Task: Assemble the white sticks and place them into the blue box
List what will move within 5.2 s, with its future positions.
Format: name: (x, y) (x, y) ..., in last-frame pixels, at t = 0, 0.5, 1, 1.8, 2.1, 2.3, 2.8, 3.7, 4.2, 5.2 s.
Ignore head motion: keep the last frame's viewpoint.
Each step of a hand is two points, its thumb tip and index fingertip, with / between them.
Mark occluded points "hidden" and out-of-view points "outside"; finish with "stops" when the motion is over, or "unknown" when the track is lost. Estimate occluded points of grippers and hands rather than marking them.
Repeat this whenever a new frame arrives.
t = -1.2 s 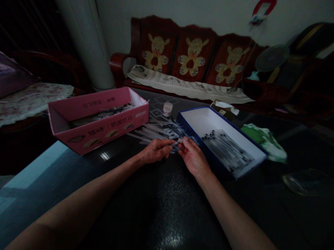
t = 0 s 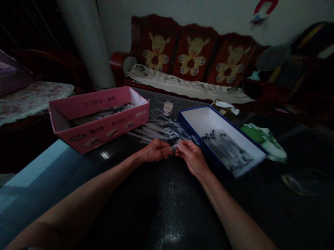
translucent white pen barrel: (173, 147) (174, 147) (178, 142) (219, 145) (216, 149) hidden hidden hidden hidden hidden
translucent white pen barrel: hidden hidden hidden hidden hidden (168, 151) (168, 151) (165, 138) (150, 141) (153, 134)
left hand: (173, 149)/(170, 157) (173, 149)/(167, 157) (173, 148)/(175, 141) (166, 145)/(175, 135) (166, 144)/(175, 135) (163, 141)/(171, 133) (151, 129)/(155, 122) (155, 127)/(154, 137) (158, 126)/(161, 125) (161, 131)/(164, 129)
right hand: (178, 144)/(179, 144) (177, 145)/(180, 145) (178, 147)/(179, 141) (226, 149)/(224, 148) (223, 154)/(223, 155) (213, 150)/(211, 150) (180, 148)/(177, 148) (172, 149)/(171, 149) (181, 145)/(178, 144) (170, 141)/(167, 141)

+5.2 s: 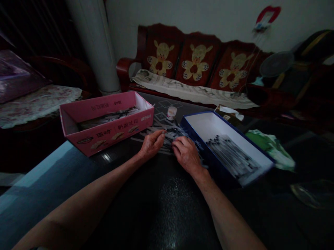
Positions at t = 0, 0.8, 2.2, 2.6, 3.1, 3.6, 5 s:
translucent white pen barrel: (158, 139) (166, 142) (167, 142) (168, 143) (170, 143) (170, 144) (173, 145)
thin pen refill: hidden (195, 134) (188, 132) (182, 137) (174, 142) hidden hidden
left hand: (165, 135)/(168, 133) (170, 143)/(174, 141) (173, 142)/(177, 142) (173, 143)/(175, 144) (174, 146)/(175, 142) (173, 146)/(177, 142) (174, 148)/(175, 146)
right hand: (174, 146)/(171, 145) (185, 135)/(183, 134) (193, 132)/(191, 127) (188, 134)/(190, 131) (178, 140)/(175, 141) (189, 159)/(186, 160) (178, 143)/(176, 141)

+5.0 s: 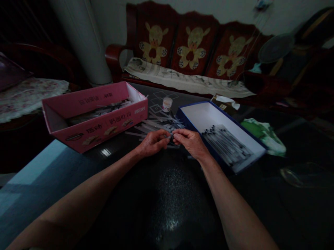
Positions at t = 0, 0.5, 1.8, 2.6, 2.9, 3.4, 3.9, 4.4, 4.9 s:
translucent white pen barrel: (167, 137) (167, 138) (164, 133) (164, 131) (165, 132) (168, 130) stops
left hand: (170, 140)/(171, 138) (169, 140)/(169, 139) (163, 133)/(166, 131) (165, 135)/(167, 132) (166, 134)/(168, 132) (168, 131)/(169, 129) stops

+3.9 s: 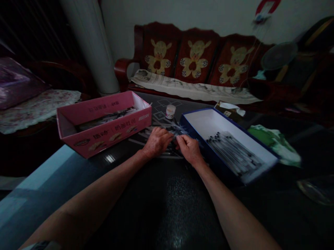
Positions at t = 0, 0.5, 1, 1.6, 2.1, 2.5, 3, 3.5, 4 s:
translucent white pen barrel: (171, 136) (170, 136) (170, 136) (172, 137) (172, 136) (174, 136) (177, 133) (165, 133) (168, 129)
left hand: (172, 138)/(173, 136) (172, 138)/(173, 136) (172, 138)/(173, 137) (173, 140)/(175, 138) (172, 142)/(175, 139) (174, 142)/(177, 138) (175, 140)/(177, 136) (162, 125)/(165, 128) (170, 134)/(175, 127)
right hand: (178, 136)/(175, 141) (176, 139)/(176, 141) (176, 139)/(175, 140) (177, 136)/(178, 146) (177, 137)/(178, 147) (179, 134)/(178, 148) (184, 131)/(181, 141) (178, 138)/(175, 144) (188, 167)/(188, 167)

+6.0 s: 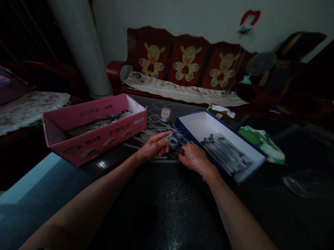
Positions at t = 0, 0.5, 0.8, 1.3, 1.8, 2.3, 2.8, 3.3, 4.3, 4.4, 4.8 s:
translucent white pen barrel: (168, 137) (170, 140) (173, 142) (174, 144) (172, 144) (173, 144) (172, 141) (179, 135) (226, 143) (226, 150) hidden
left hand: (170, 140)/(172, 132) (172, 144)/(176, 137) (175, 146)/(179, 140) (174, 147)/(179, 141) (173, 147)/(174, 150) (172, 147)/(170, 152) (171, 146)/(171, 145) (165, 139)/(168, 135) (165, 140)/(167, 130) (165, 141)/(167, 130) (162, 137)/(165, 132)
right hand: (181, 154)/(181, 155) (184, 141)/(180, 139) (184, 138)/(184, 136) (182, 137)/(181, 135) (178, 141)/(176, 138) (176, 141)/(177, 138) (175, 140)/(177, 138) (187, 135)/(186, 132) (232, 149)/(230, 149) (232, 154)/(230, 154) (228, 151)/(228, 150)

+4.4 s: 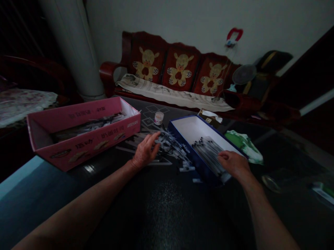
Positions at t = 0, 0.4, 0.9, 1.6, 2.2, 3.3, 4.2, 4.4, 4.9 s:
translucent white pen barrel: (159, 164) (159, 164) (159, 164) (150, 147) (154, 143) (161, 147) (158, 145) (159, 144) hidden
thin pen refill: hidden hidden hidden (169, 153) (176, 143) (178, 142) (168, 143) (167, 142) hidden
left hand: (158, 144)/(160, 134) (155, 140)/(158, 135) (150, 136)/(152, 132) (157, 136)/(158, 142) (159, 137)/(163, 138) (166, 150)/(171, 147) (160, 145)/(162, 143) (160, 147)/(165, 141) (156, 144)/(162, 140)
right hand: (219, 156)/(217, 156) (216, 154)/(215, 153) (162, 165)/(159, 165) (165, 153)/(161, 152) (174, 146)/(174, 143) (175, 143)/(177, 140) (180, 137)/(179, 137) (176, 139)/(176, 140) (163, 159)/(161, 158)

